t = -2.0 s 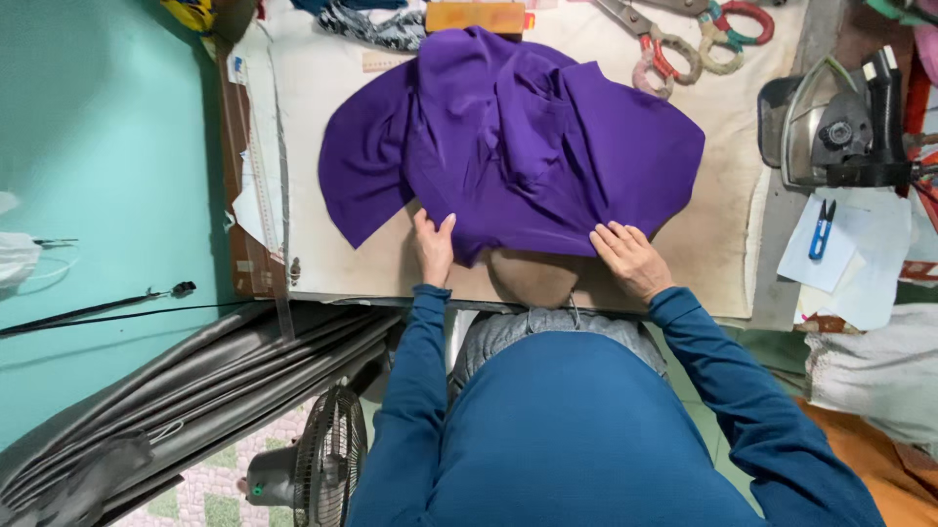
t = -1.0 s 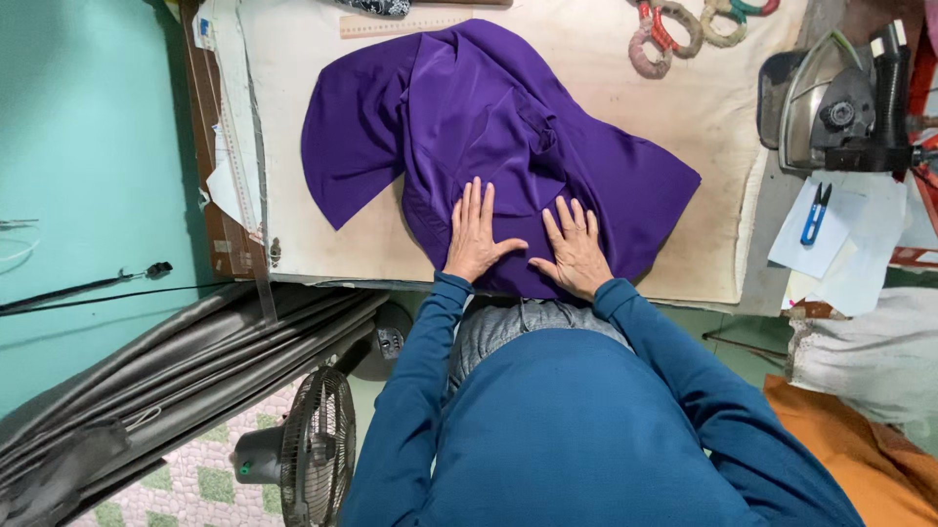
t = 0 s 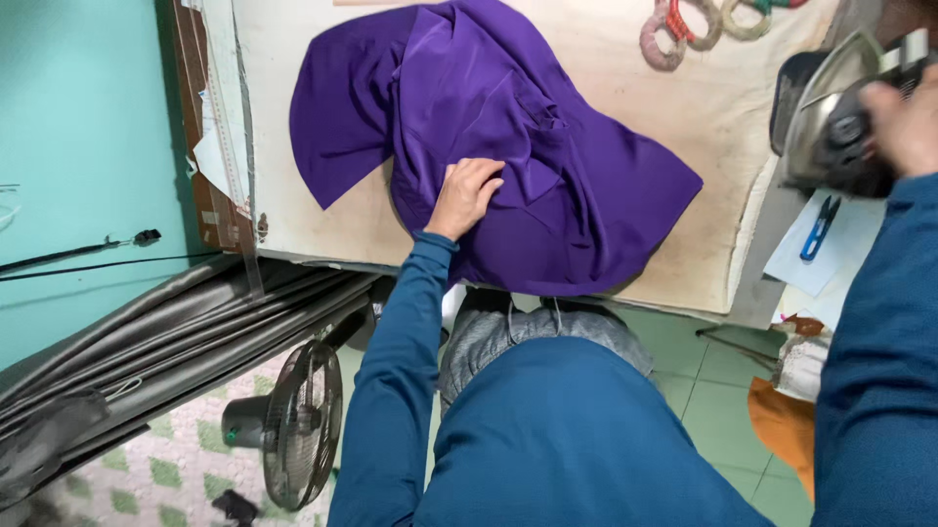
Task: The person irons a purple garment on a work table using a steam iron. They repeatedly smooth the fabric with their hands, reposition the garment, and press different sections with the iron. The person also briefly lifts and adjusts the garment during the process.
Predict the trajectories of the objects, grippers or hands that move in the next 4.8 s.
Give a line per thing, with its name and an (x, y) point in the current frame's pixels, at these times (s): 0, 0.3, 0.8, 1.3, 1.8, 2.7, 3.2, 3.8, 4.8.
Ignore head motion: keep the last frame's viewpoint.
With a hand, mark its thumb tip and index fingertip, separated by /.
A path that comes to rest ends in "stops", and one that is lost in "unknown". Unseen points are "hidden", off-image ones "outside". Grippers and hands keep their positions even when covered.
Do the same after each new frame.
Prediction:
purple garment: (491, 146) (478, 142) (464, 120) (447, 115) (460, 122) (482, 149) (475, 156) (468, 158) (486, 166)
steam iron: (847, 117) (636, 205) (514, 210) (523, 219) (537, 215) (761, 160) (836, 104) stops
left hand: (501, 180)/(504, 166) (510, 180)/(516, 159) (506, 158)/(505, 150) (462, 209)/(460, 186) (453, 210)/(463, 183) (434, 253)/(407, 250) (403, 272)/(387, 272) (514, 279)/(488, 237) (470, 207)/(467, 198)
right hand: (867, 83)/(921, 72) (642, 193)/(670, 180) (494, 238)/(513, 216) (507, 245)/(527, 222) (517, 231)/(542, 212) (769, 118)/(807, 138) (820, 90)/(891, 59) (589, 293)/(585, 280) (515, 258)/(543, 193)

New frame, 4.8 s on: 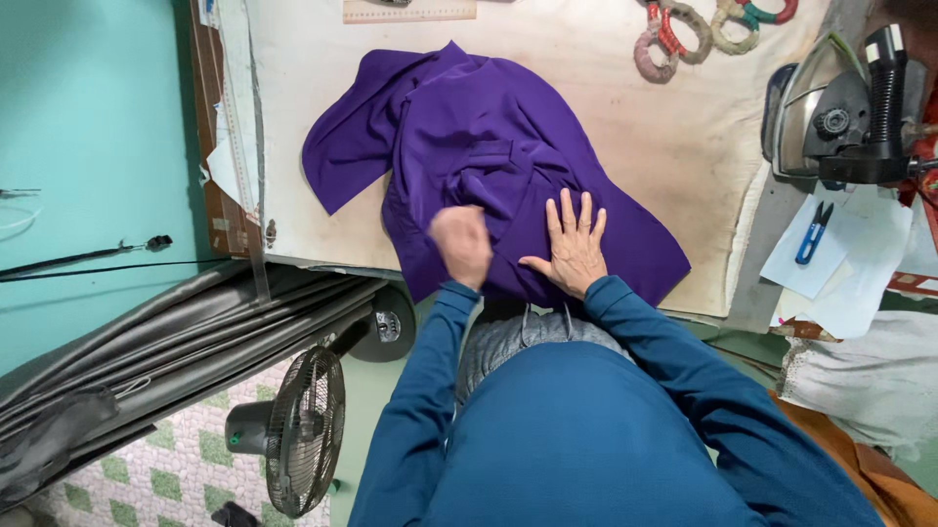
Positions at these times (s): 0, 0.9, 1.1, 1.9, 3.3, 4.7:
purple garment: (491, 176) (482, 179) (483, 175) (473, 160) (469, 159) (493, 184)
steam iron: (838, 117) hidden hidden (549, 250) (554, 225) (830, 120)
left hand: (476, 215)/(472, 206) (462, 214)/(456, 204) (477, 209)/(463, 194) (466, 214)/(463, 206) (479, 197)/(470, 191) (505, 251)/(507, 247)

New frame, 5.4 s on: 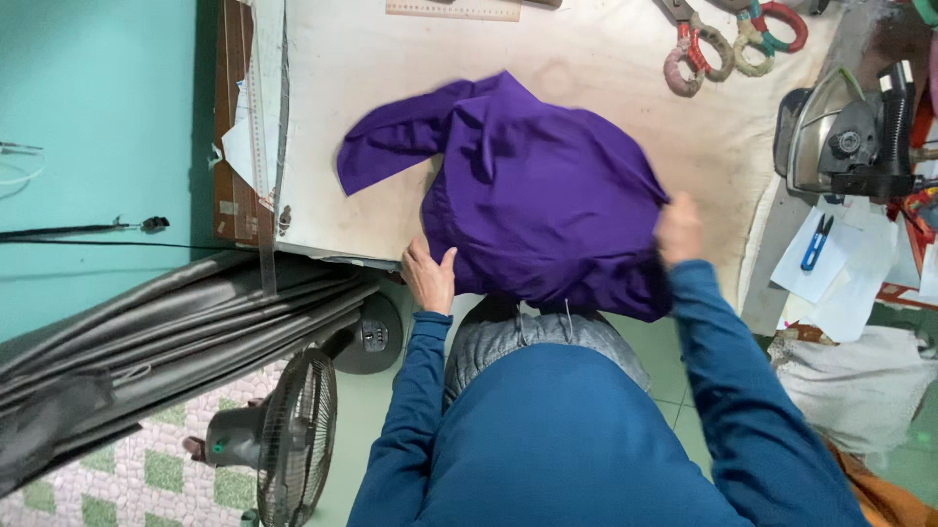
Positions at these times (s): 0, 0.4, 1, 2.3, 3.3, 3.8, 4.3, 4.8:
purple garment: (528, 198) (575, 211) (589, 202) (592, 165) (592, 173) (576, 182) (574, 183) (570, 162)
steam iron: (850, 139) (850, 139) (850, 139) (850, 139) (850, 139) (850, 139) (848, 137) (566, 209)
left hand: (455, 249)/(416, 238) (502, 260)/(482, 247) (481, 257)/(472, 258) (559, 264)/(536, 237) (526, 231)/(510, 205) (521, 233)/(504, 208) stops
right hand: (665, 206)/(670, 200) (688, 256)/(700, 243) (533, 241)/(539, 191) (544, 226)/(543, 181) (544, 253)/(524, 203) (629, 154)/(624, 107) (858, 87)/(891, 77) (556, 203)/(560, 176)

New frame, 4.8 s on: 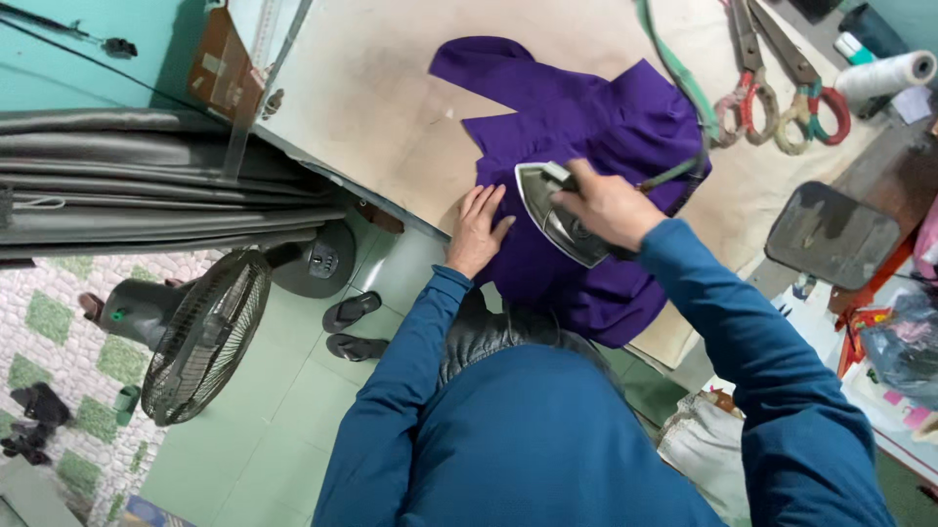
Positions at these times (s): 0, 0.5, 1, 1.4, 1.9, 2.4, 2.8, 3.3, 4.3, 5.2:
purple garment: (586, 168) (575, 174) (580, 170) (576, 177) (581, 173) (584, 178) (581, 177) (590, 200) (577, 179) (597, 177)
steam iron: (569, 212) (560, 201) (575, 224) (585, 239) (592, 265) (580, 245) (597, 269) (755, 253) (864, 233) (864, 233)
left hand: (513, 219)/(502, 186) (477, 210)/(477, 188) (511, 190)/(503, 179) (493, 199)/(486, 200) (518, 197)/(486, 188) (511, 199)/(497, 189) (500, 190)/(496, 194) (485, 205)/(484, 202) (494, 199)/(493, 140) (553, 206)/(569, 154)
right hand: (562, 203)/(575, 177) (540, 213)/(548, 182) (564, 239)/(571, 211) (572, 258)/(583, 234) (592, 266)/(604, 243) (564, 262)/(580, 240) (586, 292)/(598, 271) (767, 228)/(785, 234) (639, 216)/(674, 208) (553, 248)/(585, 211)

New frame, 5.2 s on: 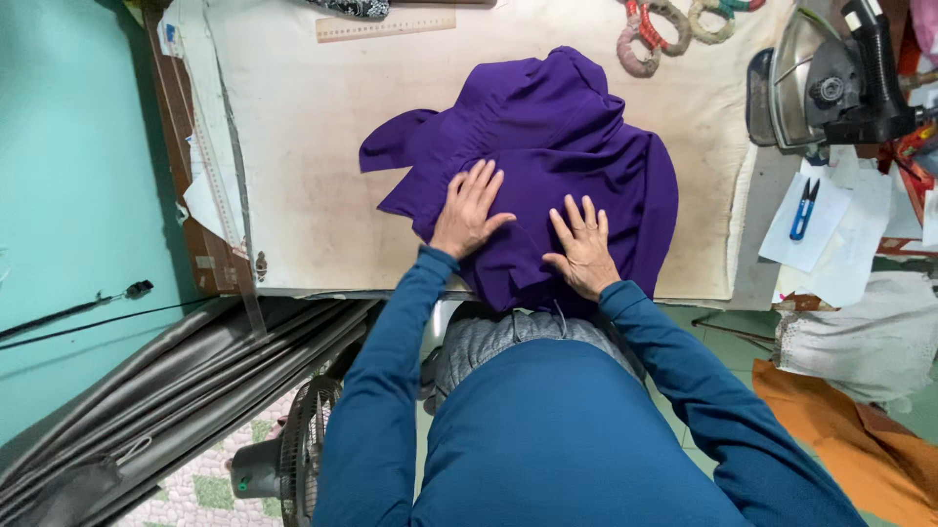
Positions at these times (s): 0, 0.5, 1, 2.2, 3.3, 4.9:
steam iron: (832, 85) (832, 85) hidden (541, 238) (574, 282) (836, 106)
left hand: (519, 222)/(505, 172) (512, 248)/(483, 197) (515, 255)/(473, 214) (483, 250)/(477, 211) (480, 241)/(479, 210) (402, 184)/(401, 173)
right hand: (540, 258)/(551, 209) (676, 153)/(720, 117) unknown

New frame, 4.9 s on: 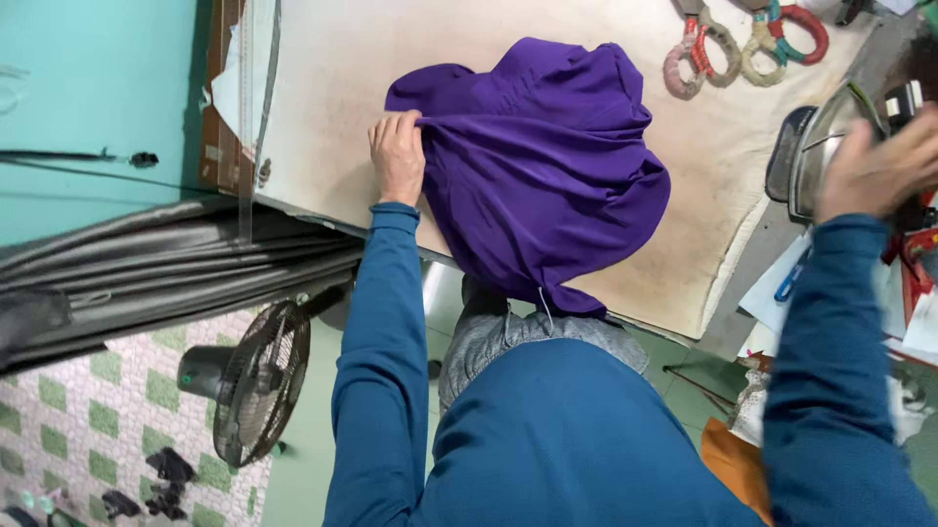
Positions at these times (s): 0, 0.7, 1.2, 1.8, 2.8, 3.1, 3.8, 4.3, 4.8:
purple garment: (542, 164) (508, 151) (424, 96) (472, 124) (504, 153) (523, 175) stops
steam iron: (853, 146) (853, 146) (853, 146) (853, 146) (853, 146) (853, 146) (853, 146) (853, 146) (822, 169)
tan oval pressing cushion: hidden hidden (476, 229) (514, 220) hidden hidden hidden hidden hidden
left hand: (418, 130)/(420, 120) (548, 255)/(533, 209) (315, 125)/(332, 116) (471, 211)/(481, 205) (458, 259)/(468, 255) (502, 303)/(513, 289) (471, 219)/(471, 172) (465, 200)/(460, 173) (463, 200)/(461, 175)

